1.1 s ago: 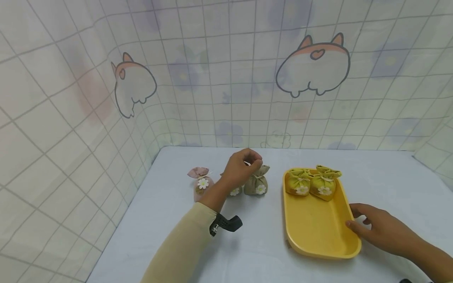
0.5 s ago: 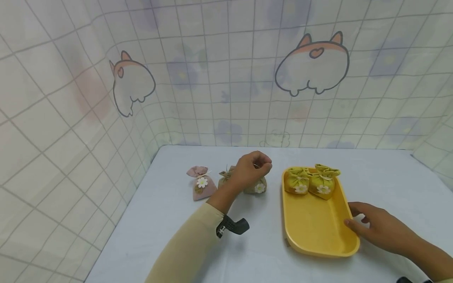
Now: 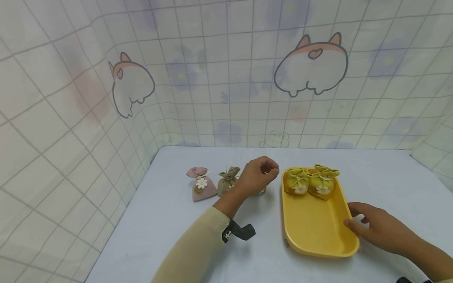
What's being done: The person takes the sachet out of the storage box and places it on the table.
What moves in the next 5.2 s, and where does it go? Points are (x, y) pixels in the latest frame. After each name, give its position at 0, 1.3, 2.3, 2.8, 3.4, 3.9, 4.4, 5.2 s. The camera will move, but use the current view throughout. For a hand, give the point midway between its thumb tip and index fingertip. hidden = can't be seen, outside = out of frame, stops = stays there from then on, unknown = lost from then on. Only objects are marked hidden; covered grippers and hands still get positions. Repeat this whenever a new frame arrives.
yellow sachet with white flower: (297, 182) (297, 182) (298, 184) (299, 187) (299, 189) (292, 183) (274, 181) (251, 186)
left hand: (275, 169) (285, 171) (288, 174) (292, 177) (293, 173) (288, 166) (269, 164) (244, 170)

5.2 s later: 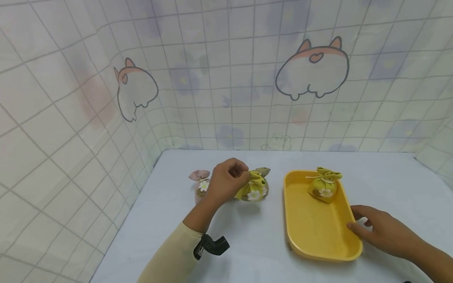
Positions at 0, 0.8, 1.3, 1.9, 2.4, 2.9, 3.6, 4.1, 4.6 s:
yellow sachet with white flower: (253, 187) (237, 195) (232, 203) stops
left hand: (246, 172) (230, 180) (232, 178) (247, 176) (259, 175) (275, 176) (285, 176) (291, 176) (299, 176)

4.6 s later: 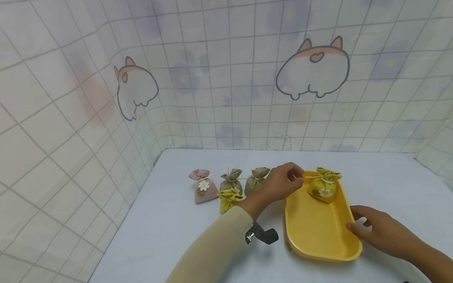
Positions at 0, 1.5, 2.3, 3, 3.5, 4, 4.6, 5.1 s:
yellow sachet with white flower: (324, 186) (324, 186) (325, 187) (324, 188) (316, 193) (304, 193) (301, 188) (288, 189)
left hand: (299, 176) (310, 172) (314, 175) (314, 176) (311, 179) (299, 178) (289, 173) (281, 174)

